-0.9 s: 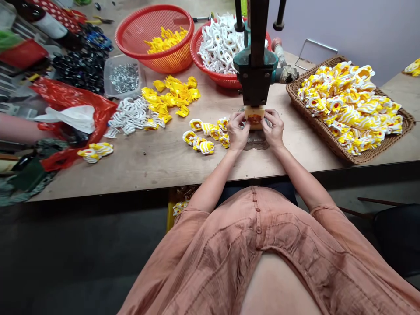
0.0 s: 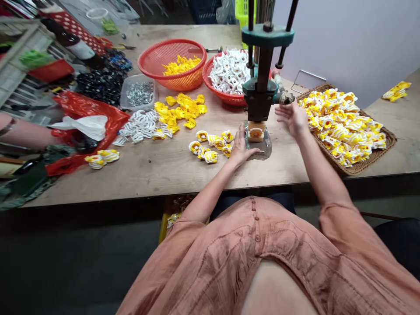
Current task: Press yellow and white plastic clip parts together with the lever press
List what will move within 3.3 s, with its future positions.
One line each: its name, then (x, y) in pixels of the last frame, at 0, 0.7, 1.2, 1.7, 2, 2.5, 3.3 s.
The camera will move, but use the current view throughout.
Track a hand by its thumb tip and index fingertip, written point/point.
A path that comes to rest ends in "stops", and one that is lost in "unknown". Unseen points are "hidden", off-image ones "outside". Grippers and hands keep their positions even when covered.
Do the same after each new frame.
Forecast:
press lever handle: (280, 86) (285, 139) (329, 51) (291, 82) (278, 82) stops
yellow and white plastic clip: (256, 133) (256, 133) (256, 133) (255, 134) (229, 154) (233, 161) (237, 159)
left hand: (259, 150)/(247, 124) (261, 151)/(240, 125) (258, 145)/(243, 126) (251, 136)/(253, 134) (224, 156)/(233, 149) (224, 163)/(231, 151) (276, 151)/(270, 141)
right hand: (287, 92)/(273, 106) (269, 152)/(277, 153) (298, 46)/(302, 66) (285, 75)/(283, 85) (319, 112)/(322, 103) (310, 129)/(310, 119) (276, 155)/(273, 146)

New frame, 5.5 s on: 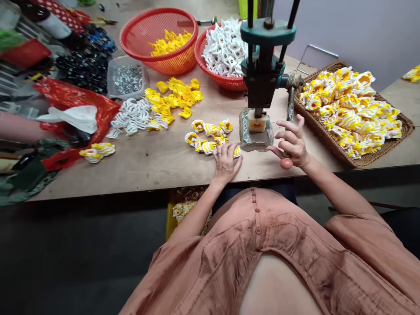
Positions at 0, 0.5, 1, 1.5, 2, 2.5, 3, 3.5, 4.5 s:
press lever handle: (289, 127) (364, 21) (286, 61) (286, 61) (286, 61) (286, 61) (286, 61) (286, 61) (287, 53)
yellow and white plastic clip: (257, 124) (257, 124) (254, 119) (262, 134) (230, 138) (231, 135) hidden hidden hidden
yellow and white plastic clip: hidden hidden hidden hidden (296, 121) (265, 139) (256, 126) (254, 122) (255, 122)
left hand: (241, 157)/(237, 144) (245, 133)/(241, 122) (251, 122)/(252, 120) (256, 129)/(254, 126) (235, 134)/(242, 123) (262, 143)/(260, 138) (255, 131)/(249, 124) (251, 126)/(247, 118) (252, 150)/(242, 128)
right hand: (268, 148)/(280, 150) (306, 38)/(316, 43) (308, 27)/(313, 33) (301, 104)/(301, 104) (299, 121)/(293, 116) (265, 149)/(266, 130) (259, 139)/(261, 125) (262, 126)/(258, 120) (292, 13)/(282, 45)

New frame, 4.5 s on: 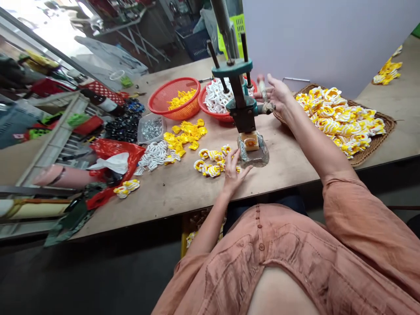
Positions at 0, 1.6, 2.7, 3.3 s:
yellow and white plastic clip: (250, 143) (251, 143) (232, 170) (233, 172)
left hand: (252, 166)/(241, 150) (248, 144)/(250, 144) (234, 168)/(235, 165) (263, 162)/(257, 148)
right hand: (260, 69)/(259, 87) (265, 82)/(265, 97) (314, 96)/(318, 99) (262, 163)/(258, 152)

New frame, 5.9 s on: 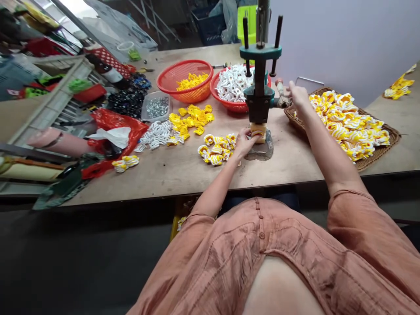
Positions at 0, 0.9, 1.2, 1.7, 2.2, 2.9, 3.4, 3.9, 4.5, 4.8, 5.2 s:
yellow and white plastic clip: (238, 162) (238, 162) (238, 162) (238, 162) (238, 162) (234, 162) (232, 167) (238, 174) stops
yellow and white plastic clip: (258, 134) (258, 163) (259, 161) (258, 165) (256, 169) (222, 174) (215, 176) stops
left hand: (259, 137)/(257, 134) (255, 167)/(258, 161) (255, 173)/(257, 161) (255, 179)/(254, 163) (260, 184)/(253, 168) (226, 178)/(222, 170) (236, 173)/(235, 160) (233, 167)/(242, 169) (230, 170)/(225, 161) (223, 163)/(216, 156) (225, 170)/(218, 162)
right hand: (289, 77)/(281, 91) (262, 169)/(259, 160) (263, 175)/(261, 160) (261, 179)/(259, 170) (261, 169)/(260, 170) (236, 172)/(232, 167) (237, 174)/(241, 168) (240, 175)/(240, 170) (246, 169)/(248, 170) (240, 174)/(241, 175) (239, 174)/(238, 169)

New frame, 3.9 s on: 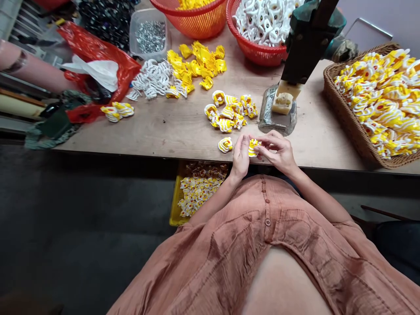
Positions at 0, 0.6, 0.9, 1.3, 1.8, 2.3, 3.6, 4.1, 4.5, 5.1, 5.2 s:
yellow and white plastic clip: (253, 147) (256, 147) (250, 148) (251, 147) (256, 148) (256, 148) hidden hidden hidden (233, 145) (236, 147)
yellow and white plastic clip: (225, 125) (225, 125) (225, 125) (229, 130) (240, 129) (239, 137) (244, 146) (237, 146) (239, 152) (221, 150) (221, 150)
left hand: (248, 136)/(255, 140) (243, 139)/(236, 127) (232, 128)/(224, 118) (233, 137)/(226, 126) (243, 138)/(243, 123) (244, 142)/(243, 128) (245, 154)/(235, 132) (243, 156)/(236, 134) (242, 162)/(236, 145) (217, 121)/(206, 117) (219, 125)/(209, 116)
right hand: (255, 147)/(254, 142) (262, 141)/(262, 143) (252, 146)/(252, 147) (251, 145)/(250, 139) (246, 134)/(246, 128) (241, 137)/(245, 141) (248, 155)/(242, 135) (247, 154)/(244, 149) (249, 158)/(247, 154) (236, 138)/(236, 141) (235, 141)/(237, 142)

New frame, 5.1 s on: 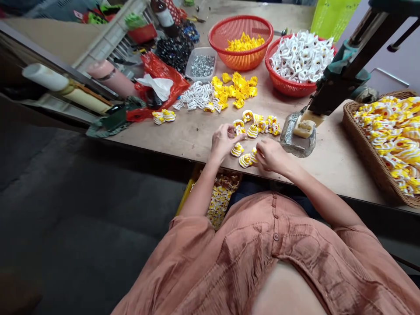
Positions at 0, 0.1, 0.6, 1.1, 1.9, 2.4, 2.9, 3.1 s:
yellow and white plastic clip: (239, 129) (239, 130) (238, 125) (260, 137) (260, 142) (251, 145) (222, 144) (225, 142)
left hand: (244, 135)/(235, 129) (244, 138)/(237, 129) (243, 133)/(237, 128) (259, 138)/(261, 127) (257, 141)/(260, 134) (254, 147)/(246, 133) (223, 141)/(221, 140) (225, 138)/(221, 133)
right hand: (259, 151)/(258, 153) (257, 154)/(258, 155) (259, 153)/(259, 151) (266, 142)/(264, 135) (269, 148)/(271, 148) (266, 147)/(267, 144) (253, 135)/(249, 131) (254, 132)/(248, 126)

